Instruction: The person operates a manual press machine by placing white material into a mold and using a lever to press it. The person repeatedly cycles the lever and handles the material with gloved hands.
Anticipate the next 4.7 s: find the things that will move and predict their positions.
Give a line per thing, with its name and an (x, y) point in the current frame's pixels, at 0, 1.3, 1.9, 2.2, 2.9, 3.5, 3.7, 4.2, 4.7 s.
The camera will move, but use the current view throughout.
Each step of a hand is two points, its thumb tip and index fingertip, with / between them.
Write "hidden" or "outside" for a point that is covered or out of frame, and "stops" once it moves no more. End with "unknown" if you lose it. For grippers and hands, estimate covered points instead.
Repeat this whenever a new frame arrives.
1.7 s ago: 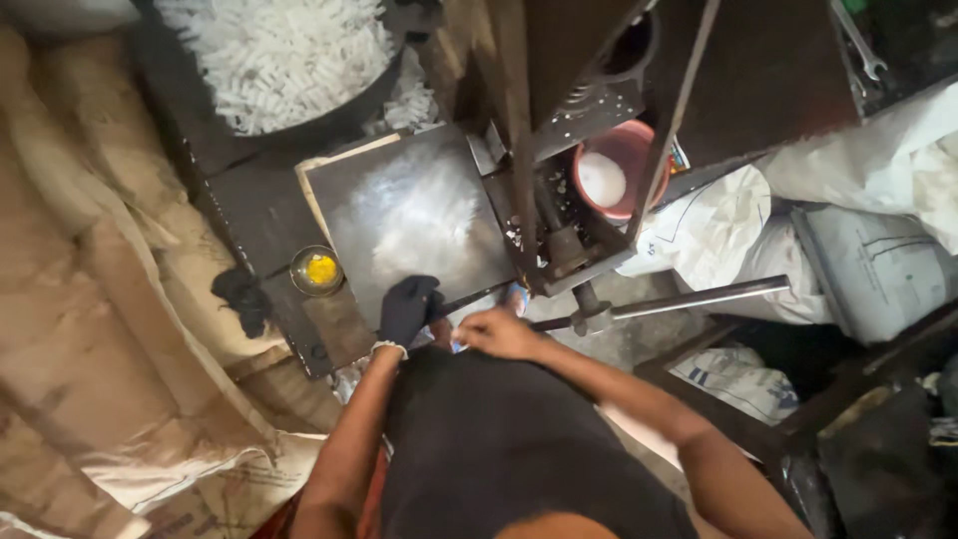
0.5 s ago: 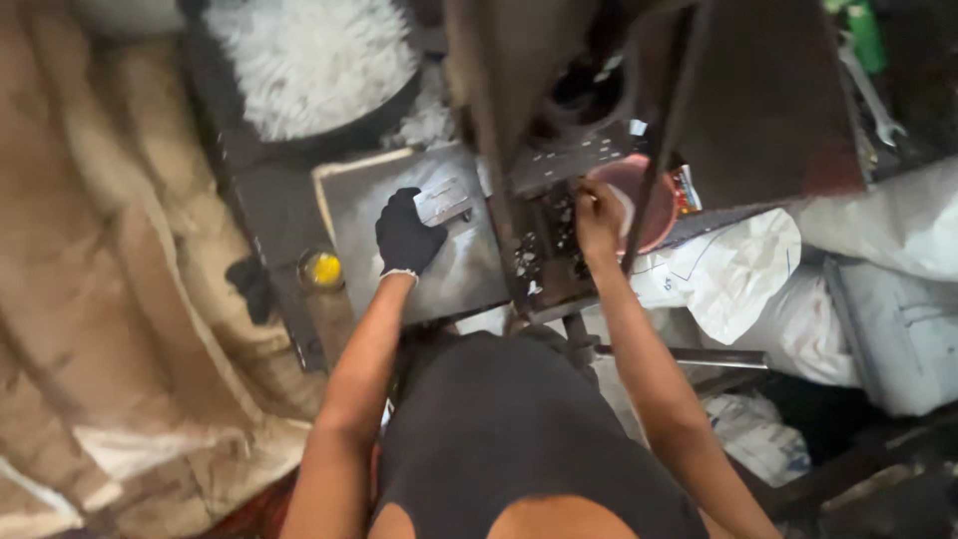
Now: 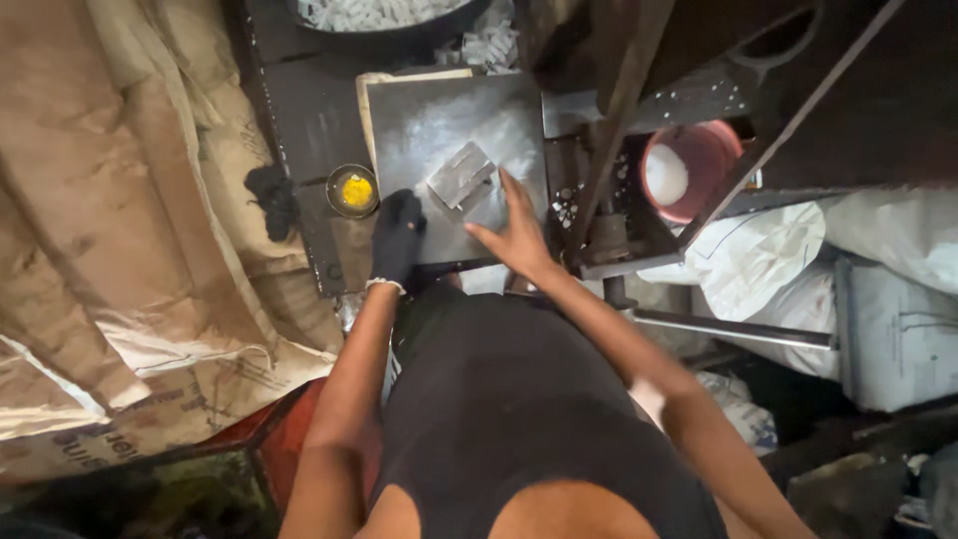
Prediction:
steel mold block with pins: (458, 175) (458, 175) (456, 165) (460, 193) (556, 192) (529, 197) (520, 200) (463, 187) (455, 170)
left hand: (421, 206)/(411, 191) (545, 124)/(539, 107) (468, 185)/(456, 136) (469, 230)/(451, 160) (537, 230)/(538, 144) (508, 217)/(522, 167) (510, 212)/(529, 156) (461, 212)/(461, 136) (433, 136)/(435, 129)
right hand: (471, 226)/(505, 170) (628, 200)/(633, 196) (620, 205)/(623, 201) (619, 204)/(622, 201) (632, 212)/(633, 207) (630, 208)/(633, 204) (628, 209)/(632, 204) (602, 225)/(606, 218) (466, 173)/(465, 183)

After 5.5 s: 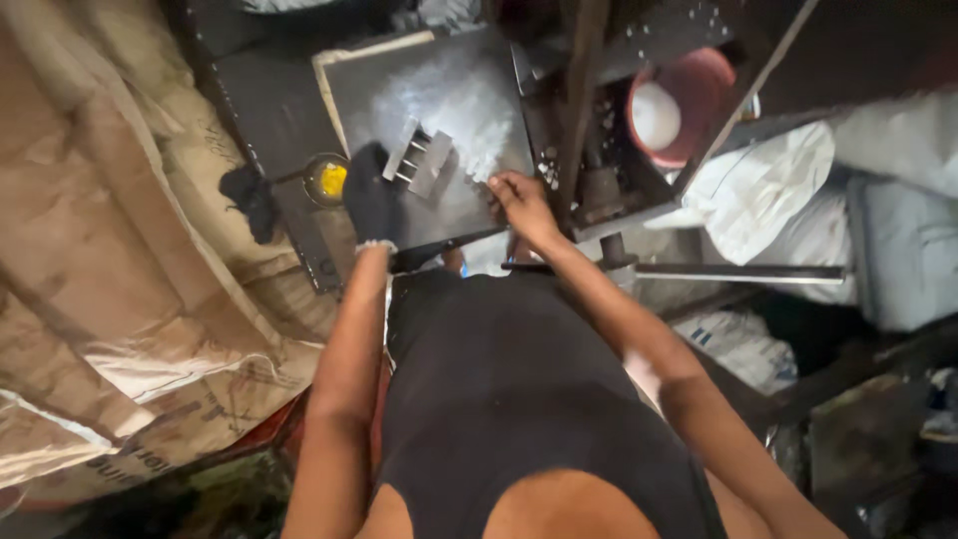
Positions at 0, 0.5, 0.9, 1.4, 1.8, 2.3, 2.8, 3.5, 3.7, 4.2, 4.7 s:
steel mold block with pins: (421, 157) (406, 166) (406, 171) (415, 173) (415, 173) (415, 173) (413, 157) (482, 81) (507, 50) (508, 52) (524, 47)
flat steel mold plate: hidden hidden hidden hidden (528, 83) (473, 168) (450, 162) (500, 84) (525, 48) hidden hidden
left hand: (383, 161)/(379, 148) (443, 203)/(377, 161) (427, 186)/(407, 173) (497, 201)/(484, 183) (540, 91)/(532, 73) (470, 201)/(456, 180) (412, 169)/(397, 146) (495, 116)/(471, 65) (517, 74)/(493, 30) (538, 67)/(512, 38) (502, 87)/(504, 81)
right hand: (491, 179)/(487, 184) (412, 96)/(385, 70) (429, 148)/(420, 142) (556, 203)/(558, 199) (613, 177)/(619, 178) (525, 221)/(524, 203) (443, 165)/(461, 137) (614, 150)/(621, 148) (608, 147)/(615, 147) (610, 152)/(615, 150) (620, 171)/(624, 170)

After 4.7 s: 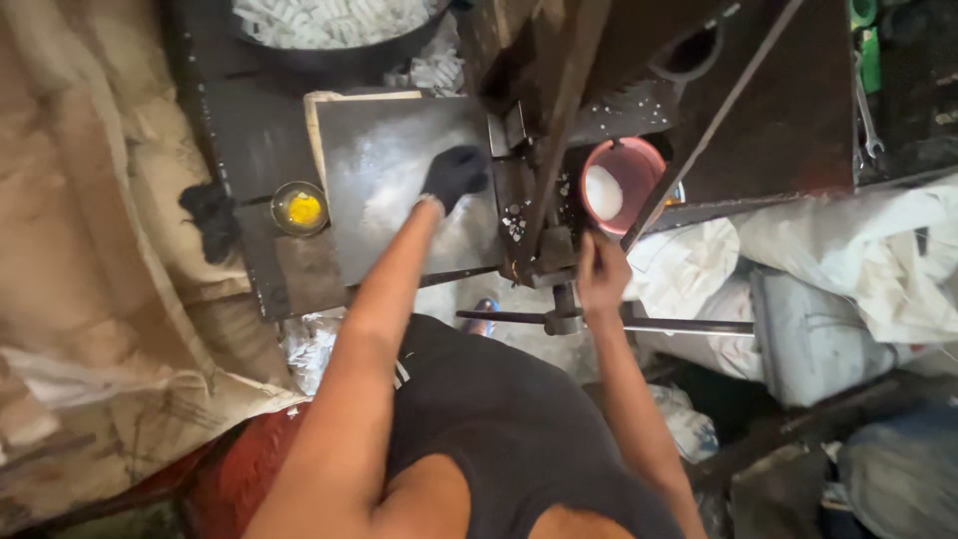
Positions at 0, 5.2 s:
long steel vise handle bar: (606, 322) (554, 284)
left hand: (484, 160)/(485, 155) (463, 329)/(437, 323)

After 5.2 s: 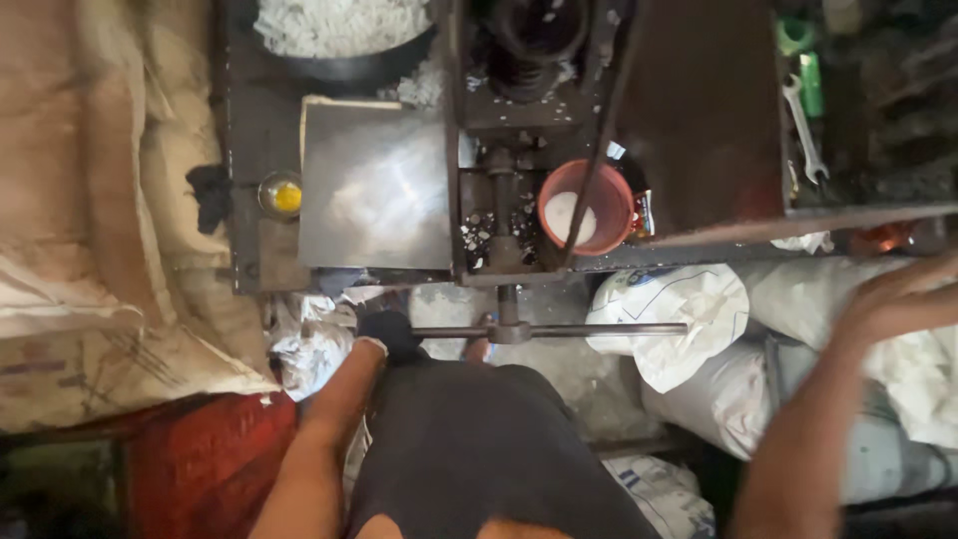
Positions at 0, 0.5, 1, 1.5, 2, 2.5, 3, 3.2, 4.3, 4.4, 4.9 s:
steel mold block with pins: (467, 150) (467, 150) (467, 150) (467, 150) (449, 157) (431, 164) (411, 172) (394, 177) (375, 166) stops
flat steel mold plate: hidden hidden hidden hidden hidden hidden (413, 191) (401, 197) (386, 189) stops
long steel vise handle bar: (546, 331) (572, 357) (537, 374) (586, 368) stops
left hand: (421, 342)/(401, 333) (430, 339)/(422, 339) (453, 336)/(456, 336) (370, 230)/(379, 235) (480, 189)/(470, 165) (484, 161)/(486, 150) (412, 197)/(378, 167) (403, 197)/(365, 175) (390, 200)/(361, 168) stops

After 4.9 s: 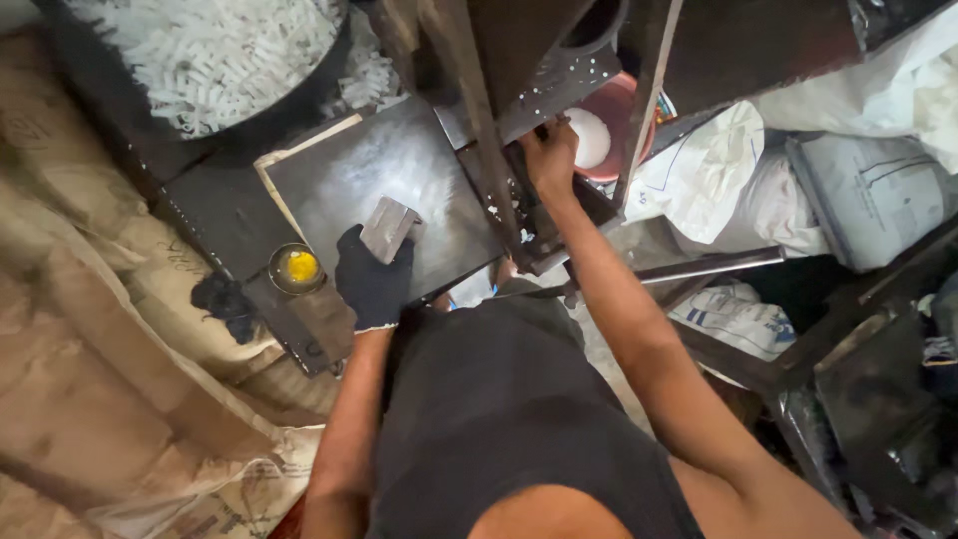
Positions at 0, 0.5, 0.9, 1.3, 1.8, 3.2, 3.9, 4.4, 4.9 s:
steel mold block with pins: (388, 229) (385, 230) (380, 216) (380, 216) (380, 216) (390, 233) (469, 214) (461, 209) (435, 217)
flat steel mold plate: (403, 235) (400, 236) (406, 226) (405, 219) (431, 223) hidden hidden hidden hidden
left hand: (410, 239)/(360, 226) (406, 238)/(357, 227) (346, 255)/(358, 251) (368, 273)/(370, 265) (438, 233)/(420, 218) (414, 253)/(369, 209) (479, 247)/(448, 166) (458, 234)/(443, 179) (433, 245)/(424, 188)
right hand: (523, 120)/(530, 107) (597, 125)/(586, 114) (469, 247)/(482, 215) (391, 247)/(413, 176) (461, 260)/(460, 230) (550, 181)/(556, 176) (566, 189)/(566, 184) (566, 186)/(566, 181) (555, 189)/(557, 182)

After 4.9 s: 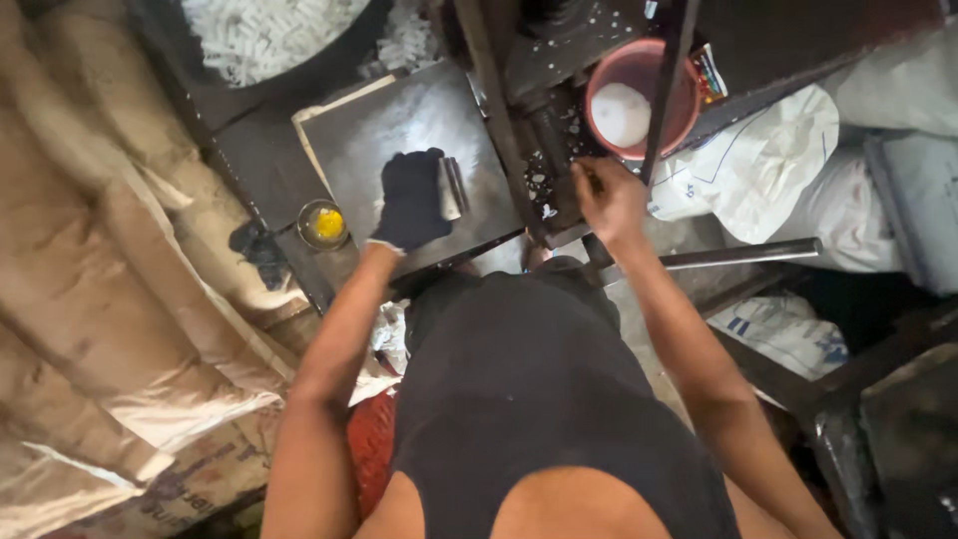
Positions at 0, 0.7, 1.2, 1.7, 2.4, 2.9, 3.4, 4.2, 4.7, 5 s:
steel mold block with pins: (449, 187) (407, 191) (401, 197) (398, 186) (404, 200) (406, 208) stops
white molded plastic piece: hidden hidden (439, 207) (366, 24) hidden hidden hidden hidden hidden hidden
left hand: (446, 216)/(441, 157) (371, 168)/(374, 159) (382, 186)/(377, 172) (410, 231)/(368, 198) (420, 215)/(404, 210) (343, 148)/(335, 123) outside (295, 2)/outside (382, 3)/outside outside
right hand: (574, 167)/(577, 161) (421, 195)/(425, 206) (453, 212)/(453, 218) (398, 69)/(390, 69) (399, 176)/(392, 175) (549, 199)/(553, 200) (596, 182)/(603, 181) (605, 187)/(616, 192) stops

